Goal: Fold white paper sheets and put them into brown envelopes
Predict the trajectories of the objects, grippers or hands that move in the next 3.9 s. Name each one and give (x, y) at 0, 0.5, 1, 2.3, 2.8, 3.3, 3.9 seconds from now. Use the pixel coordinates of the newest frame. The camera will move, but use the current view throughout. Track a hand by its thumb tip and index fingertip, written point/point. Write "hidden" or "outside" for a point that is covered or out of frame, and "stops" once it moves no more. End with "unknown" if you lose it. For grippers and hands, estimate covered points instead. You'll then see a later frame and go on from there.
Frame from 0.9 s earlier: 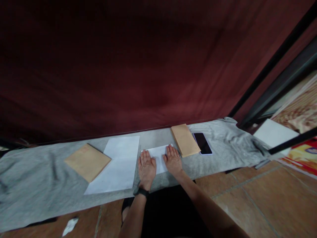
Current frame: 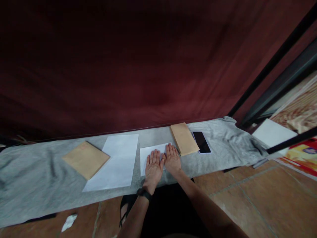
left hand: (162, 161)/(160, 153) (156, 166)/(150, 156) (163, 173)/(160, 161) (159, 176)/(161, 163) (157, 178)/(151, 165) (155, 178)/(148, 166) (154, 178)/(151, 167)
right hand: (164, 155)/(167, 146) (165, 155)/(168, 146) (165, 155)/(168, 146) (161, 176)/(159, 165) (171, 173)/(171, 161) (174, 171)/(174, 160) (161, 173)/(161, 163)

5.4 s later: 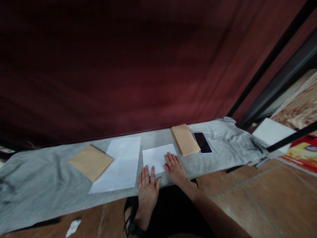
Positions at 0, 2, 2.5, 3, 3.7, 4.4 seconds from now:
folded white paper sheet: (160, 159) (159, 159) (160, 148) (160, 162) (161, 168) (162, 163)
left hand: (157, 179)/(153, 167) (153, 174)/(145, 165) (152, 178)/(146, 167) (148, 171)/(151, 164) (143, 189)/(145, 176) (153, 177)/(153, 176)
right hand: (165, 166)/(165, 156) (176, 161)/(176, 161) (175, 148)/(171, 148) (164, 177)/(158, 170) (173, 182)/(166, 180) (175, 172)/(174, 174)

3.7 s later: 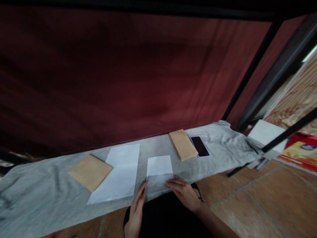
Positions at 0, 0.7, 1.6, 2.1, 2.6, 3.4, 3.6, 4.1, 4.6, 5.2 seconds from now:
folded white paper sheet: (160, 174) (161, 169) (160, 164) stops
left hand: (142, 196)/(145, 183) (153, 184)/(153, 183) (150, 166)/(150, 167) (150, 166)/(149, 166) (166, 178)/(163, 167) (166, 182)/(164, 170) (167, 183)/(164, 170) (161, 185)/(153, 175) (174, 179)/(171, 168) (157, 176)/(153, 166)
right hand: (173, 187)/(165, 186) (175, 177)/(173, 180) (172, 161)/(172, 160) (165, 172)/(162, 164) (167, 173)/(163, 164) (166, 181)/(164, 170) (170, 181)/(168, 170) (172, 180)/(170, 169) (173, 180)/(170, 170) (164, 174)/(162, 166)

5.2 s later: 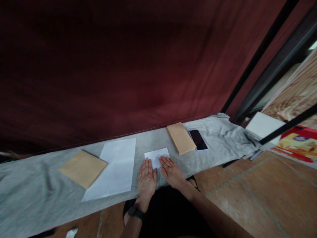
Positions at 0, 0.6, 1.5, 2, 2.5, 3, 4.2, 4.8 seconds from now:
left hand: (154, 171)/(150, 161) (154, 171)/(150, 161) (155, 162)/(150, 153) (151, 165)/(149, 154) (155, 162)/(150, 154) (156, 162)/(149, 154) (169, 155)/(167, 148) (159, 167)/(155, 157)
right hand: (161, 169)/(160, 161) (164, 161)/(164, 152) (164, 161)/(165, 152) (154, 163)/(153, 156) (162, 158)/(162, 149) (165, 162)/(167, 152) (167, 167)/(167, 157) (167, 167)/(167, 157)

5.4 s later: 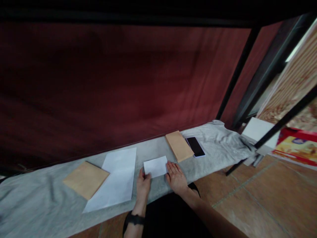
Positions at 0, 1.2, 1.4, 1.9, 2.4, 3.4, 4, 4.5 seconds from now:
left hand: (149, 173)/(146, 167) (149, 175)/(146, 163) (147, 173)/(146, 163) (165, 182)/(157, 171) (157, 185)/(150, 174) (164, 173)/(158, 163) (156, 176)/(150, 166) (155, 176)/(151, 166)
right hand: (166, 174)/(166, 164) (167, 177)/(163, 175) (164, 183)/(161, 173) (166, 182)/(163, 172) (169, 176)/(168, 168) (163, 177)/(160, 167) (168, 172)/(168, 163) (160, 169)/(158, 162)

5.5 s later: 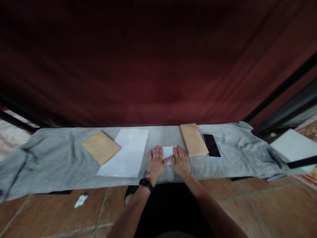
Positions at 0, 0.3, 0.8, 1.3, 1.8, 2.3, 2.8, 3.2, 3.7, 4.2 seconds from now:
left hand: (167, 158)/(161, 148) (167, 159)/(160, 149) (165, 159)/(160, 149) (167, 159)/(160, 149) (169, 160)/(166, 150) (169, 160)/(165, 150) (166, 164)/(165, 153) (166, 164)/(166, 153) (165, 164)/(162, 153) (162, 167)/(156, 156)
right hand: (173, 157)/(175, 148) (173, 157)/(176, 148) (166, 157)/(166, 149) (172, 156)/(174, 148) (174, 157)/(176, 148) (174, 157)/(176, 148) (175, 157)/(177, 147) (168, 168)/(166, 159) (172, 168)/(173, 157) (176, 168)/(178, 158)

